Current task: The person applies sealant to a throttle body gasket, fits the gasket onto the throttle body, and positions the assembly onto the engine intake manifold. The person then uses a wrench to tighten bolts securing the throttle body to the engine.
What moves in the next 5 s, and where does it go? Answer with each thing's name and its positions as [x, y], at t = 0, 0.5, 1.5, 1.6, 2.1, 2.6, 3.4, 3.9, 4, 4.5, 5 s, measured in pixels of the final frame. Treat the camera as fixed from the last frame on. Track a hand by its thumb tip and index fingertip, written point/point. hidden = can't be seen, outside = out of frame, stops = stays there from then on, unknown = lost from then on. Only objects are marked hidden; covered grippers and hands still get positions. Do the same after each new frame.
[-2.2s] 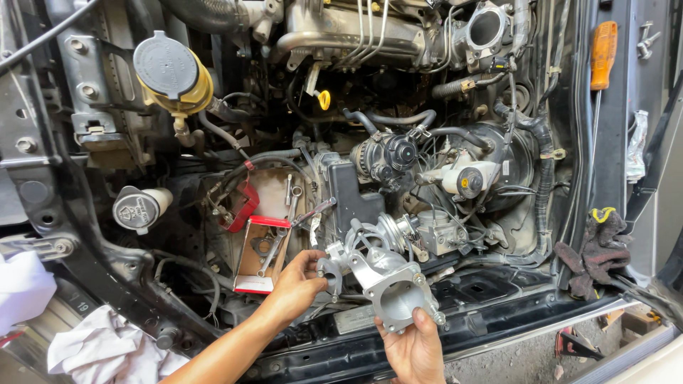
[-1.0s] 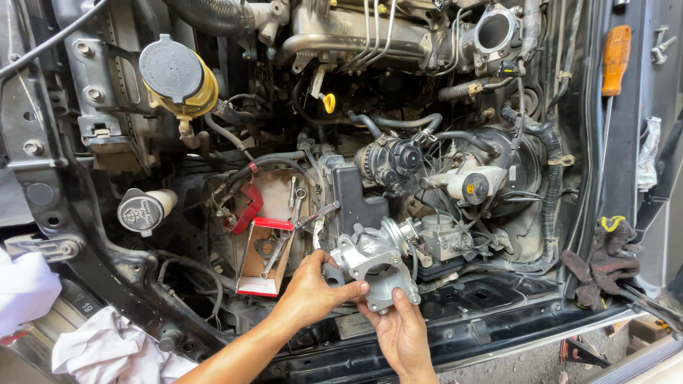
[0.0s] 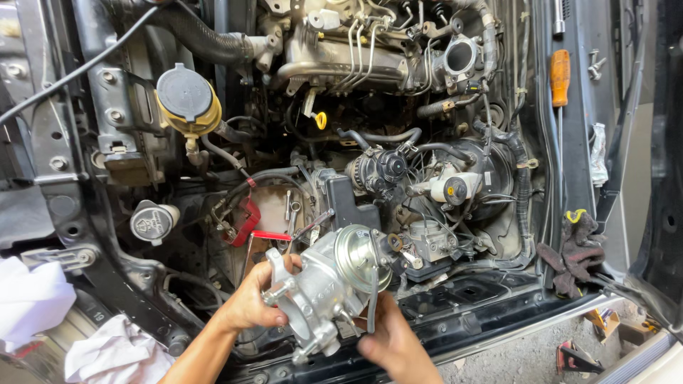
silver metal throttle body assembly: [333, 283] [349, 248] [319, 195] [318, 193] [332, 185] [339, 181] [338, 184] [333, 185] [333, 185] [336, 181] [344, 186]
left hand: [283, 319]/[296, 271] [285, 279]/[309, 216] [256, 206]/[299, 175] [255, 203]/[299, 174] [270, 199]/[306, 180] [281, 203]/[315, 166] [301, 224]/[309, 154] [300, 222]/[305, 160] [301, 222]/[304, 160] [303, 216]/[301, 163] [306, 232]/[303, 162]
right hand: [363, 342]/[370, 278] [398, 251]/[373, 232] [341, 246]/[361, 199] [332, 259]/[371, 191] [367, 239]/[345, 200] [373, 218]/[359, 184] [376, 222]/[374, 176] [372, 223]/[358, 179] [374, 220]/[358, 181] [382, 209]/[357, 180] [397, 197]/[357, 175]

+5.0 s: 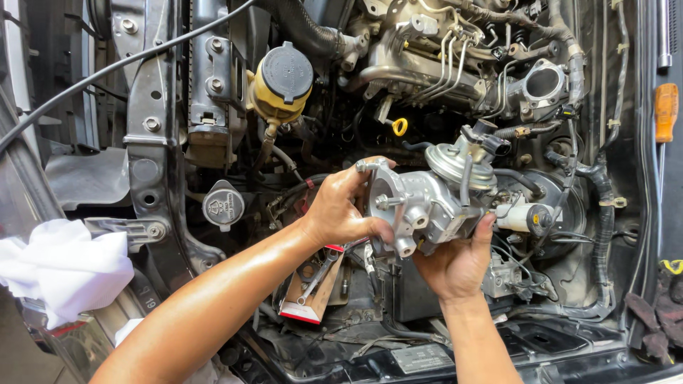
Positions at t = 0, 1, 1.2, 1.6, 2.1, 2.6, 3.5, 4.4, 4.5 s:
silver metal throttle body assembly: [432, 198] [429, 209] [431, 210] [418, 204] [392, 206] [402, 207] [410, 207] stops
left hand: [391, 242]/[389, 166] [389, 198]/[384, 198] [385, 202]/[393, 197] [365, 220]/[392, 182] [346, 218]/[372, 179] [364, 232]/[390, 168] [378, 243]/[406, 171] [376, 231]/[399, 171] [376, 232]/[398, 173]
right hand: [497, 217]/[436, 190] [494, 205]/[437, 192] [500, 214]/[443, 196] [462, 246]/[447, 213] [397, 276]/[442, 216] [408, 269]/[445, 214] [413, 266]/[451, 216] [418, 266]/[457, 213] [419, 265]/[456, 212]

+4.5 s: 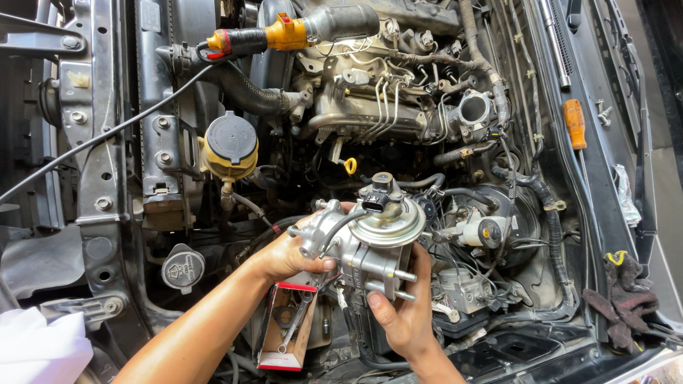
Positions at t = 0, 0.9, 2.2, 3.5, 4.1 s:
silver metal throttle body assembly: [363, 237] [372, 232] [351, 239] [386, 210] [385, 224]
left hand: [332, 270]/[351, 210] [339, 265]/[353, 211] [347, 277]/[327, 209] [347, 255]/[323, 188] [358, 263]/[332, 191]
right hand: [374, 296]/[407, 239] [385, 286]/[403, 235] [387, 276]/[396, 233] [413, 213]/[392, 203] [415, 237]/[396, 220]

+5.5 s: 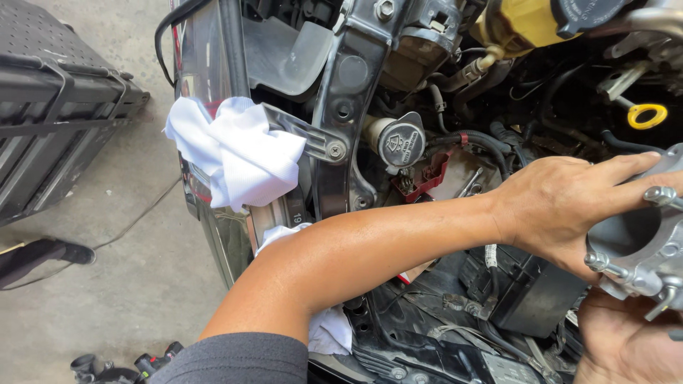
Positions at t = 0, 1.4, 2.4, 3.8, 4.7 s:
silver metal throttle body assembly: [649, 240] hidden outside outside outside
left hand: [615, 282]/[675, 173] [627, 250]/outside [516, 188]/[540, 140] outside [663, 152]/[669, 136]
right hand: outside/[661, 255] [651, 154]/[603, 120] outside outside outside

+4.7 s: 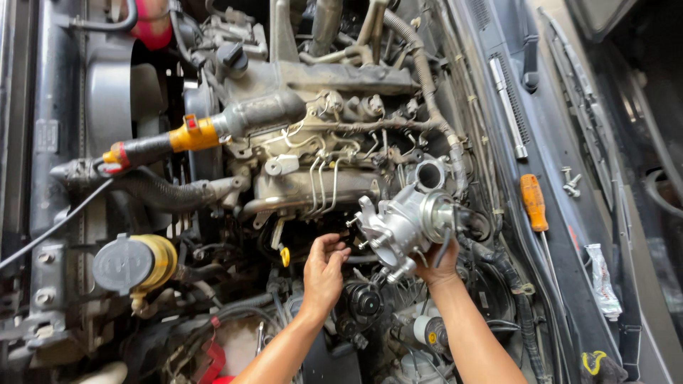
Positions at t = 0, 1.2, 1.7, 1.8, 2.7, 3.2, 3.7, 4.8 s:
silver metal throttle body assembly: [411, 224] [407, 194] [414, 188] [416, 188] [420, 186] [423, 186] [423, 185] [429, 186]
left hand: [337, 251]/[338, 238] [415, 145]/[403, 153] [412, 147]/[412, 151] [416, 155]/[414, 140] [357, 200]/[354, 193] [352, 201]/[346, 190] [351, 206]/[349, 191] [331, 202]/[332, 188]
right hand: [443, 220]/[418, 213] [432, 199]/[413, 190] [442, 195]/[423, 186] [445, 194]/[425, 188] [451, 193]/[426, 185] [454, 193]/[428, 184] [453, 193]/[428, 185] [460, 197]/[434, 184]

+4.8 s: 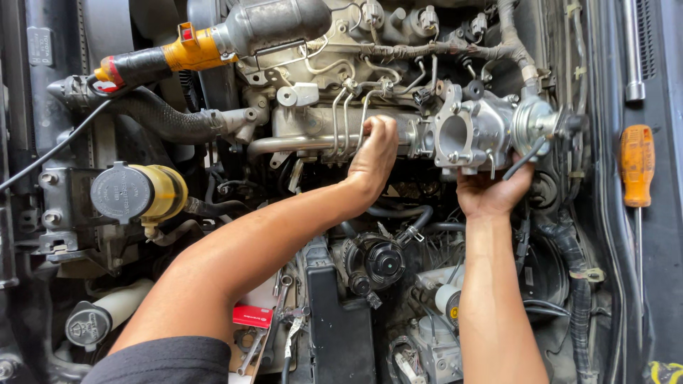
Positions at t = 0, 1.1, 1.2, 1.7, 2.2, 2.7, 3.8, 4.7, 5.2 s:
silver metal throttle body assembly: [491, 130] [479, 137] [478, 136] [476, 136] [473, 137] [469, 138] [467, 143] [450, 140] [452, 143]
left hand: [365, 142]/[368, 126] [411, 165]/[403, 158] [413, 162]/[405, 158] [415, 157]/[411, 152] [411, 149]/[415, 168] [397, 151]/[396, 141] [397, 132]/[397, 142] [597, 67]/[593, 70] outside
right hand: [532, 146]/[497, 128] [527, 142]/[489, 125] [529, 142]/[489, 124] [523, 143]/[486, 130] [518, 142]/[485, 129] [518, 141]/[485, 128] [518, 144]/[481, 127] [511, 147]/[478, 128] [528, 162]/[497, 145]

